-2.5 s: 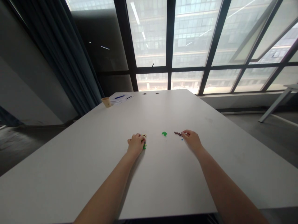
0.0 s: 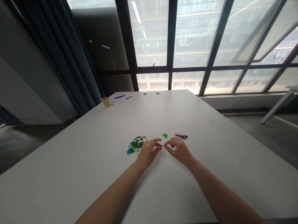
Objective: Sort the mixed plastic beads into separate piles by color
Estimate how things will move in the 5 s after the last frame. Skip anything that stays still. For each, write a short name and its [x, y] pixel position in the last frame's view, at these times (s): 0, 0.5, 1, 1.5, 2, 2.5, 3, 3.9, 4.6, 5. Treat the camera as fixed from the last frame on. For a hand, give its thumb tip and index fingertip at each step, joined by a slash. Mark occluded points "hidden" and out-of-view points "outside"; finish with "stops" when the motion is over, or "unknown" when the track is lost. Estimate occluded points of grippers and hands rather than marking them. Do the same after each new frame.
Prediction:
small brown bead: [163, 146] [187, 138] hidden hidden hidden hidden hidden hidden hidden hidden
small brown bead: hidden hidden hidden hidden hidden [157, 142] [160, 146] [162, 147] [163, 148] [189, 135]
left hand: [162, 148]/[161, 141] [157, 144]/[157, 138] [148, 139]/[150, 137] [142, 141]/[145, 142] [145, 142]/[146, 143] [157, 142]/[156, 142] [161, 147]/[159, 146] [161, 147]/[162, 148] [162, 148]/[162, 148] [159, 145]/[159, 144]
right hand: [167, 146]/[165, 146] [189, 138]/[188, 139] [186, 133]/[189, 139] [179, 137]/[185, 143] [178, 138]/[184, 144] [176, 139]/[183, 145] [169, 144]/[172, 150] [167, 147]/[164, 146] [166, 148]/[164, 150] [189, 135]/[188, 136]

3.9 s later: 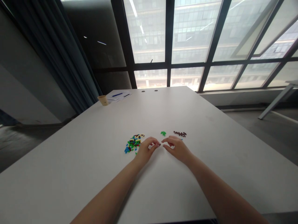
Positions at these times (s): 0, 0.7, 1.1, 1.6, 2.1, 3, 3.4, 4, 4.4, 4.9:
small brown bead: [160, 144] [161, 146] [187, 132] [187, 135] hidden hidden hidden hidden hidden hidden
pale yellow bead: hidden hidden hidden hidden hidden [156, 143] [160, 145] [163, 147] [161, 147] [166, 141]
left hand: [159, 145]/[160, 146] [160, 146]/[160, 146] [157, 142]/[157, 142] [148, 135]/[148, 135] [144, 146]/[146, 145] [156, 143]/[156, 142] [159, 145]/[160, 144] [162, 146]/[163, 150] [161, 145]/[162, 151] [159, 142]/[161, 144]
right hand: [164, 145]/[161, 144] [164, 146]/[162, 147] [187, 132]/[187, 133] [189, 135]/[187, 134] [179, 135]/[178, 134] [179, 134]/[178, 134] [174, 137]/[171, 135] [167, 147]/[163, 146] [165, 149]/[161, 147] [168, 143]/[166, 142]

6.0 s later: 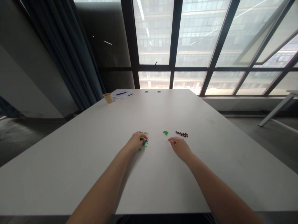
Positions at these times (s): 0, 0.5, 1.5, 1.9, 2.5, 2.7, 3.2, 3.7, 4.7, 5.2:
tiny green bead: hidden hidden [163, 144] [163, 144] [169, 133] [168, 133] hidden hidden hidden hidden
left hand: [145, 140]/[148, 140] [148, 141]/[150, 142] [164, 145]/[163, 146] [162, 144]/[162, 144] [149, 136]/[150, 135] [148, 136]/[150, 135] [146, 148]/[147, 148] [140, 145]/[143, 146] [145, 141]/[147, 140] [164, 147]/[164, 143]
right hand: [172, 142]/[168, 141] [173, 141]/[170, 140] [166, 147]/[164, 146] [165, 145]/[163, 146] [170, 134]/[169, 135] [170, 133]/[169, 134] [177, 134]/[175, 133] [179, 134]/[177, 133] [178, 135]/[175, 134] [177, 134]/[174, 134]

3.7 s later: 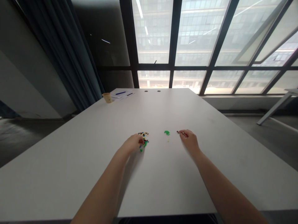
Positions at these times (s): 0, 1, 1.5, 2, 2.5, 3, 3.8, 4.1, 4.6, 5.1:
chunky green bead: hidden hidden [165, 145] [165, 144] [165, 143] [165, 132] hidden hidden hidden hidden
left hand: [141, 145]/[144, 146] [146, 141]/[149, 140] [166, 147]/[166, 143] [165, 144]/[165, 139] [165, 143]/[164, 141] [154, 134]/[154, 135] [147, 142]/[145, 143] [147, 144]/[144, 144] [146, 142]/[146, 143] [149, 140]/[151, 140]
right hand: [181, 133]/[179, 133] [180, 134]/[177, 134] [178, 134]/[175, 134] [169, 144]/[166, 140] [167, 144]/[165, 143] [167, 134]/[165, 134] [179, 135]/[176, 134] [178, 135]/[175, 134] [176, 136]/[173, 135] [177, 136]/[173, 135]

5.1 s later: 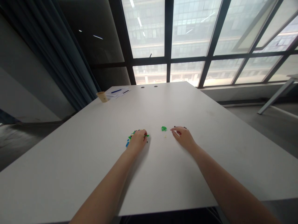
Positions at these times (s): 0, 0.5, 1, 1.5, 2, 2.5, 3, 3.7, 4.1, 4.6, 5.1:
long green bead: [148, 136] [159, 136] [160, 137] [167, 125] hidden hidden hidden hidden hidden hidden hidden
tiny black bead: [147, 142] [147, 142] [147, 142] [147, 142] [147, 142] [151, 140] [155, 138] [161, 143] [163, 140] [172, 139] [168, 143]
left hand: [145, 137]/[148, 137] [157, 138]/[158, 133] [158, 138]/[158, 132] [147, 133]/[148, 131] [145, 132]/[147, 131] [147, 141]/[148, 141] [155, 139]/[155, 140] [162, 145]/[162, 145] [161, 141]/[161, 141] [156, 137]/[156, 135] [153, 135]/[153, 135]
right hand: [174, 131]/[170, 131] [165, 138]/[162, 134] [164, 138]/[162, 137] [168, 125]/[169, 125] [169, 126]/[168, 126] [172, 135]/[170, 135] [169, 137]/[166, 137] [163, 144]/[161, 144] [165, 141]/[164, 142] [174, 138]/[172, 139] [170, 142]/[167, 143]

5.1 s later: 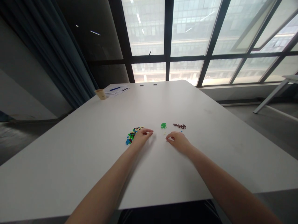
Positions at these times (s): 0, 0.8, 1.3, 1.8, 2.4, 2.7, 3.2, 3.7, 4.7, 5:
tiny light blue bead: hidden hidden [159, 136] [161, 138] [176, 127] [185, 133] [183, 132] [183, 132] hidden hidden
left hand: [152, 132]/[153, 132] [146, 136]/[148, 138] [159, 136]/[160, 137] [162, 137]/[161, 141] [160, 135]/[160, 141] [159, 135]/[159, 140] [147, 126]/[149, 130] [140, 142]/[143, 140] [162, 137]/[161, 136] [163, 138]/[162, 138]
right hand: [169, 140]/[166, 140] [170, 135]/[168, 137] [167, 136]/[164, 136] [164, 139]/[162, 138] [177, 129]/[176, 130] [187, 131]/[186, 131] [187, 125]/[186, 126] [185, 124]/[190, 131] [165, 139]/[164, 137] [165, 138]/[164, 138]

